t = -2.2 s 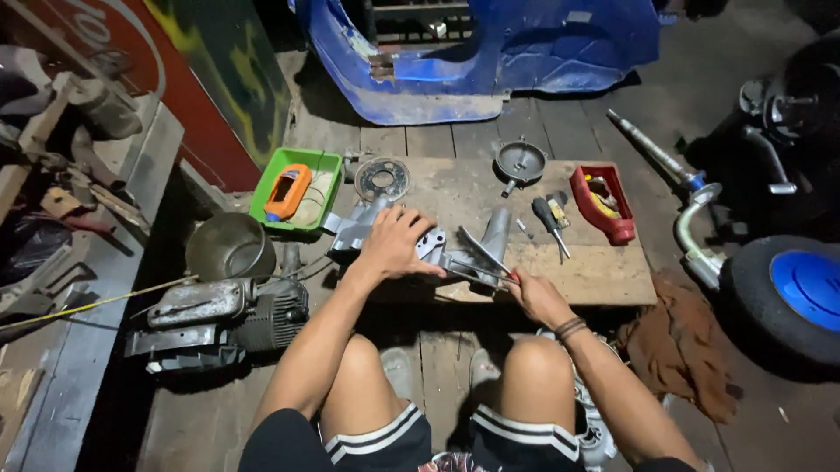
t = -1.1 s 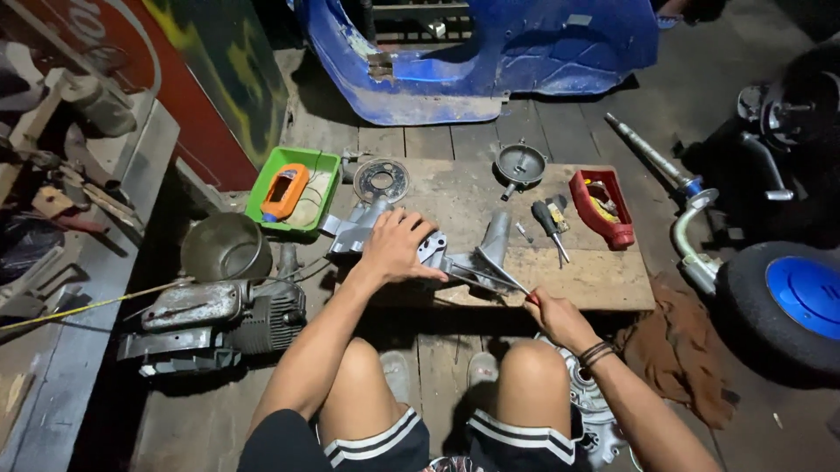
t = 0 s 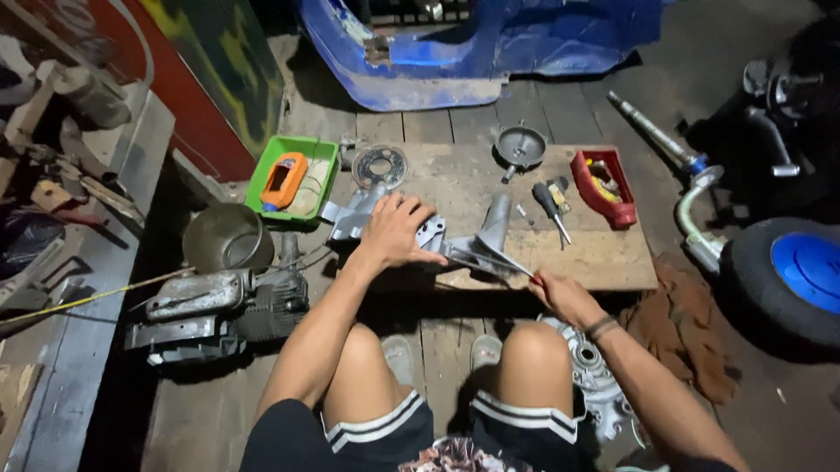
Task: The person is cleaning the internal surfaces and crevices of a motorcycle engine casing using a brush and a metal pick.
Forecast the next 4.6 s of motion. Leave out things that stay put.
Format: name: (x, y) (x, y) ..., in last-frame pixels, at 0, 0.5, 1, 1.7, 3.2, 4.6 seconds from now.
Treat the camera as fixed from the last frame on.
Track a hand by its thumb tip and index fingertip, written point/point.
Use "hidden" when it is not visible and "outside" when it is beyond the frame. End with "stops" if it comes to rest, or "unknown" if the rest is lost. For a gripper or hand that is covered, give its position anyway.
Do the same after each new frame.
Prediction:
red-handled wire brush: (517, 266) (508, 266) (514, 262) (521, 225) (526, 221) (524, 231)
right hand: (531, 288)/(537, 285) (526, 289)/(533, 285) (524, 283)/(534, 283) (518, 246)/(529, 248) (528, 242)/(538, 245) (532, 253)/(542, 252)

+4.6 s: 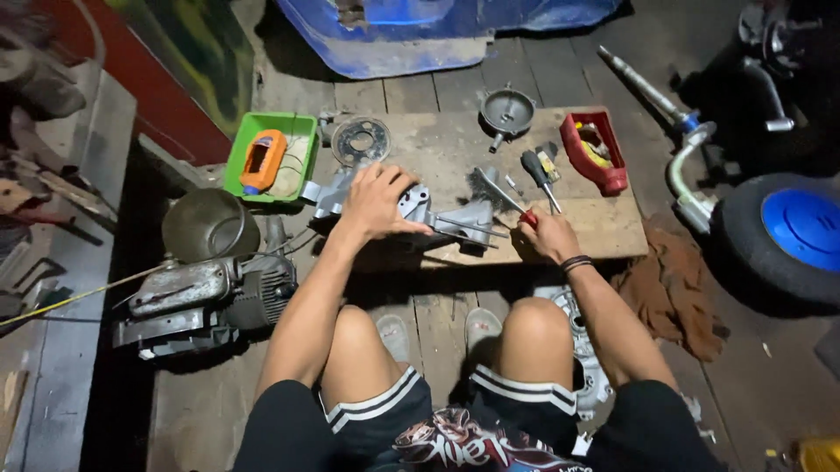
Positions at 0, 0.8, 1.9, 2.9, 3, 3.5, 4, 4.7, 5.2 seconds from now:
red-handled wire brush: (513, 202) (520, 212) (538, 223) (507, 198) (507, 199) (524, 206) (521, 203) (518, 197) (530, 227)
right hand: (522, 225)/(532, 223) (529, 230)/(538, 225) (546, 241)/(558, 237) (515, 217)/(526, 215) (515, 218)/(526, 217) (532, 229)/(543, 227) (526, 224)/(539, 225) (522, 222)/(535, 221) (536, 250)/(546, 249)

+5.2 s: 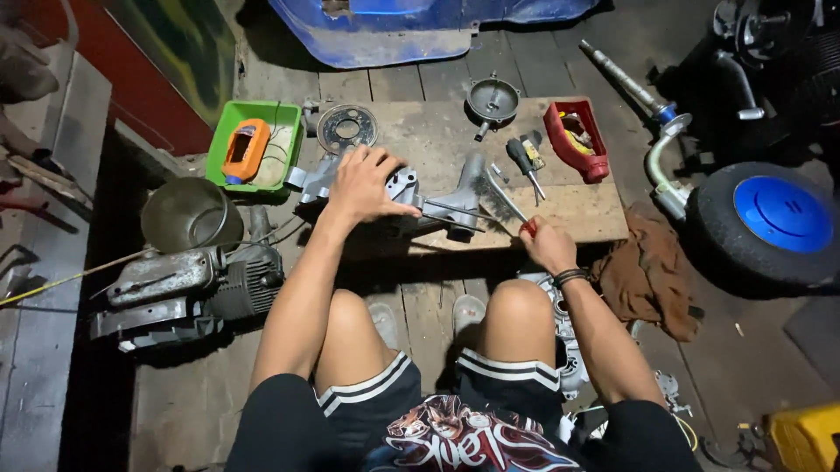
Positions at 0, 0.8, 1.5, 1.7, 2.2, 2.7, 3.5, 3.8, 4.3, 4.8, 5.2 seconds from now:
silver engine casing: (388, 193) (378, 199) (373, 220) stops
red-handled wire brush: (516, 211) (570, 139) (506, 165) (489, 182) (482, 202) (497, 175) (499, 172) (492, 186) (494, 180) (469, 221) (470, 225)
left hand: (420, 216)/(403, 166) (421, 244)/(403, 192) (412, 292)/(403, 249) (411, 296)/(403, 259) (411, 293)/(402, 256) (409, 295)/(403, 255) (411, 294)/(402, 253) stops
right hand: (522, 233)/(532, 233) (582, 150)/(614, 130) (539, 84)/(532, 99) (524, 113)/(511, 122) (505, 129)/(496, 138) (539, 98)/(529, 111) (542, 98)/(533, 109) (534, 112)/(523, 123) (536, 110)/(528, 120) (481, 155)/(480, 160) (483, 154)/(483, 166)

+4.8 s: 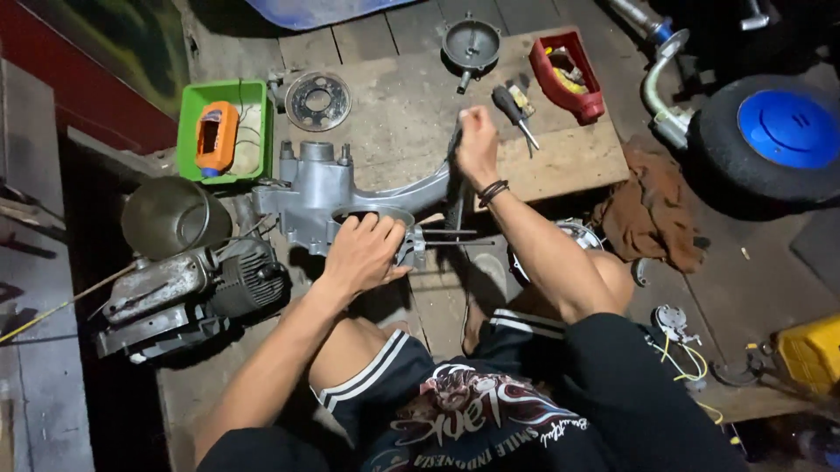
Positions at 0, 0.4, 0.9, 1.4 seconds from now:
red-handled wire brush: (461, 186) (461, 190) (493, 147) (467, 168)
right hand: (464, 112)/(464, 118) (467, 111)/(468, 125) (519, 53)/(510, 64) (490, 86)/(484, 98)

